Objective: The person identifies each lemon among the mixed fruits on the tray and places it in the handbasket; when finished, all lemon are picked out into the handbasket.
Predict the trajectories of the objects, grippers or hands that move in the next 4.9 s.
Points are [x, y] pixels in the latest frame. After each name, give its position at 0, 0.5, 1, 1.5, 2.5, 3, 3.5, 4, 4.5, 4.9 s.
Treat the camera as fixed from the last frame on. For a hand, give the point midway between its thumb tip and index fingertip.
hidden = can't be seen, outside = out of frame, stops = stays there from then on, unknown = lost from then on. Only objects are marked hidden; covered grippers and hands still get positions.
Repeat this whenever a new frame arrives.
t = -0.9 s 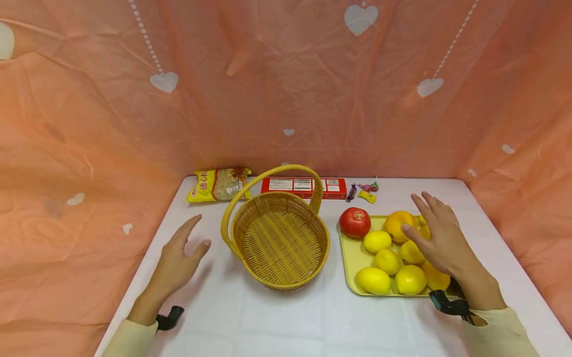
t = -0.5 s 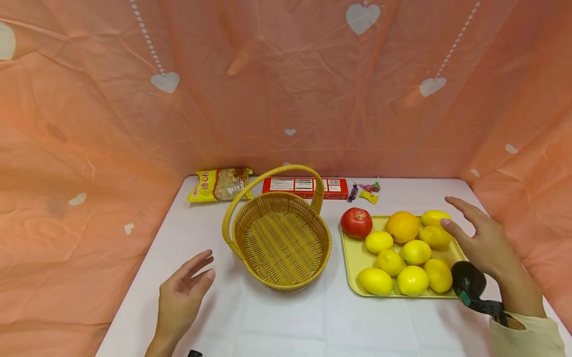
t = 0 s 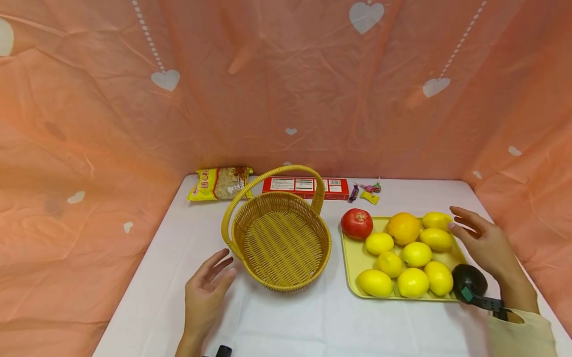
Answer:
yellow lemon: [436, 221] [436, 221] [436, 221] [432, 223] [374, 227] [319, 246] [284, 264] [275, 269] stops
left hand: [227, 261] [232, 255] stops
right hand: [446, 216] [441, 221] [436, 217] [432, 219] [375, 224] [318, 244] [281, 263] [271, 267] [283, 260] [327, 246]

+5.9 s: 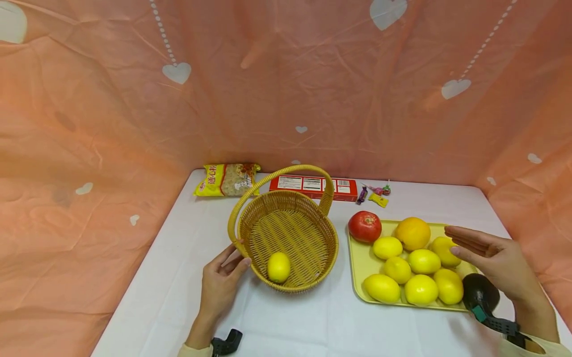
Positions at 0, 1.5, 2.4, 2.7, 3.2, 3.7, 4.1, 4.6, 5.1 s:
yellow lemon: [445, 251] [448, 240] [327, 260] [304, 271] [289, 274] [286, 251] stops
dark green avocado: [481, 294] [481, 294] [481, 294] [481, 294] [481, 294] [481, 294] [481, 294] [477, 293] [465, 255]
right hand: [446, 239] [448, 238] [327, 256] [301, 269] [278, 268] [315, 259] [387, 253] [471, 289] [466, 302]

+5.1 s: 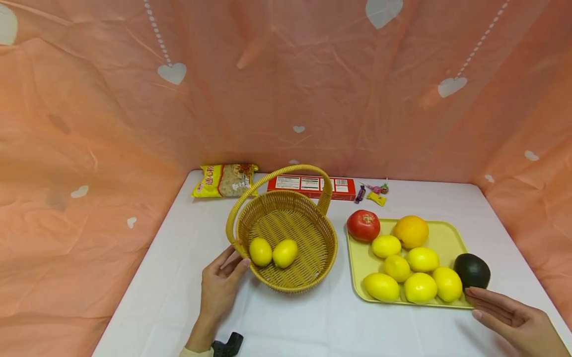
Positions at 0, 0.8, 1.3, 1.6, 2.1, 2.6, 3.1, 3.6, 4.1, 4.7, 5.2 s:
yellow lemon: [447, 284] [447, 279] [439, 259] [384, 247] [314, 262] [293, 273] [293, 270] [284, 269] stops
left hand: [238, 252] [249, 270] [254, 272] stops
right hand: [465, 300] [446, 278] [442, 257] [384, 247] [313, 257] [286, 273] [289, 260] [372, 250] [429, 251] [423, 258] [423, 254]

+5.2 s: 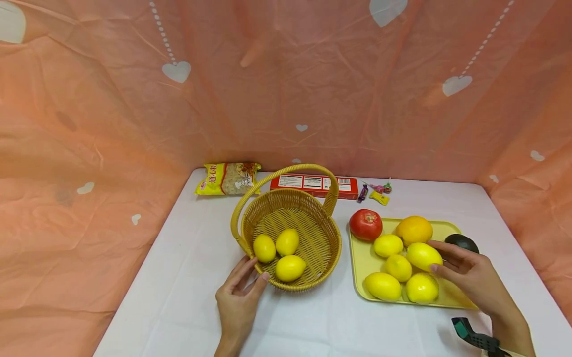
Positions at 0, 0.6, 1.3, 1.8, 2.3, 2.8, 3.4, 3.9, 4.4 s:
yellow lemon: [424, 257] [349, 251] [309, 267] [286, 268] [277, 264] stops
right hand: [425, 254] [349, 247] [305, 266] [283, 269] [274, 265] [319, 253] [412, 260] [423, 282] [425, 280]

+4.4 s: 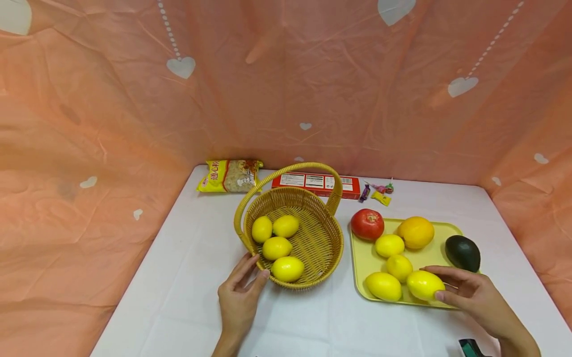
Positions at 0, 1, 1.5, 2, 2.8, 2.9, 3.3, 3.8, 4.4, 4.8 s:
yellow lemon: [425, 286] [323, 262] [294, 268] [293, 270] [306, 245] stops
right hand: [427, 281] [320, 259] [288, 268] [285, 269] [338, 247] [351, 246] [397, 249] [404, 262] [399, 266] [396, 257]

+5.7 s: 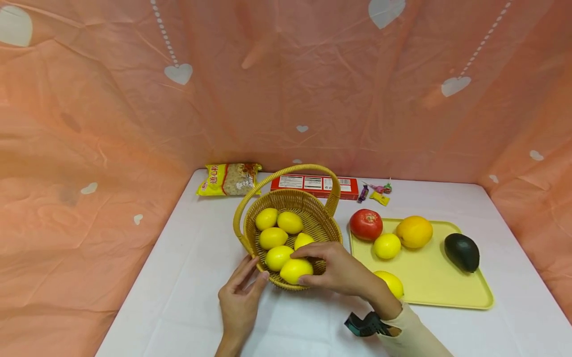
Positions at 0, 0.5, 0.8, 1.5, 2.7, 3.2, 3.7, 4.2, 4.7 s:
yellow lemon: [389, 285] [389, 285] [389, 285] [384, 285] [333, 256] [295, 270] [317, 257] stops
right hand: [291, 271] [315, 261] [355, 258] [393, 280] [336, 253] [298, 265] [323, 252] [389, 239] [386, 248]

